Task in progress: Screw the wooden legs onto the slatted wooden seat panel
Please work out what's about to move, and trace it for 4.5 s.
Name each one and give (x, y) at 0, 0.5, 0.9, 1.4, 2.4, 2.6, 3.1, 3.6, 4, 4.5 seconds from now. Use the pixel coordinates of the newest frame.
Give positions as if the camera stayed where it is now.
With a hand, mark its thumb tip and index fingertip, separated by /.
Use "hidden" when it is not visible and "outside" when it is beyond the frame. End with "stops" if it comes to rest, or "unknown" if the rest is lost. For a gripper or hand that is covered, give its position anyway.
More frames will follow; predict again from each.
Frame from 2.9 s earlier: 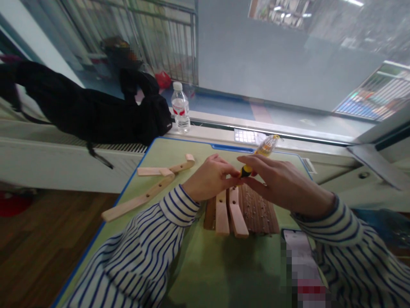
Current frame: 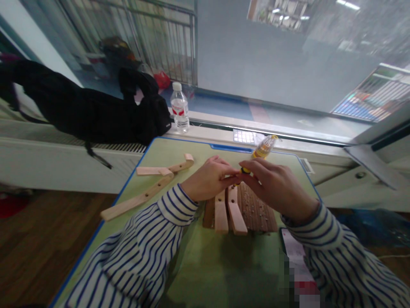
right hand: (243, 177)/(241, 168) (247, 181)/(237, 166) (244, 178)/(240, 167) (244, 179)/(236, 163) (241, 173)/(241, 167) (244, 177)/(236, 160) (242, 172)/(244, 173) (240, 171)/(247, 175) (247, 178)/(236, 169) (243, 175)/(245, 173)

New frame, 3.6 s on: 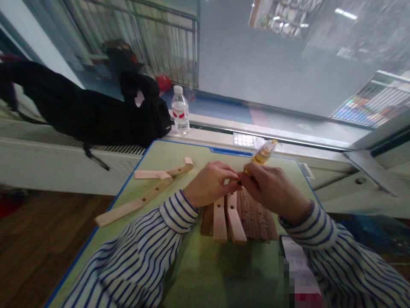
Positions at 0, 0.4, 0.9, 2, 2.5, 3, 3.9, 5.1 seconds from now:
right hand: (241, 178)/(247, 181) (247, 186)/(237, 176) (243, 182)/(245, 180) (246, 184)/(243, 172) (244, 182)/(246, 179) (253, 184)/(242, 180) (244, 183)/(247, 180) (243, 183)/(248, 181)

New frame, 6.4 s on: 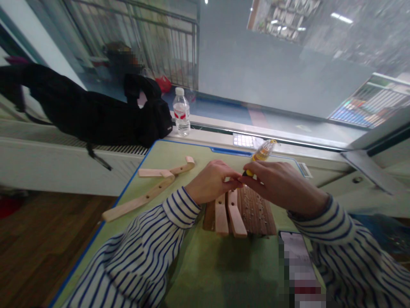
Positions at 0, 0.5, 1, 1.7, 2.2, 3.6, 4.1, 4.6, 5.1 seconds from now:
yellow and black screwdriver: (248, 174) (242, 176) (243, 178) (239, 175) (238, 176) (247, 171) stops
left hand: (244, 186)/(245, 183) (237, 186)/(245, 176) (232, 182)/(244, 176) (233, 179)/(241, 177) (227, 178)/(239, 177) (242, 183)/(242, 184) (243, 183)/(239, 180) (243, 182)/(243, 183) (244, 185)/(240, 181)
right hand: (243, 181)/(249, 176) (250, 179)/(242, 178) (244, 178)/(249, 177) (243, 181)/(233, 167) (244, 180)/(237, 172) (242, 176)/(244, 172) (241, 179)/(240, 167) (244, 177)/(240, 170) (240, 177)/(243, 174)

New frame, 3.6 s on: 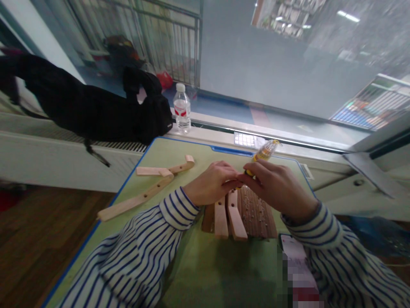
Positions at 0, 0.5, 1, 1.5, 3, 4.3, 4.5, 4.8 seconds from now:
right hand: (244, 178)/(245, 173) (243, 181)/(241, 169) (246, 179)/(242, 171) (242, 179)/(245, 176) (248, 185)/(243, 170) (251, 183)/(239, 178) (248, 182)/(242, 176) (243, 182)/(245, 173)

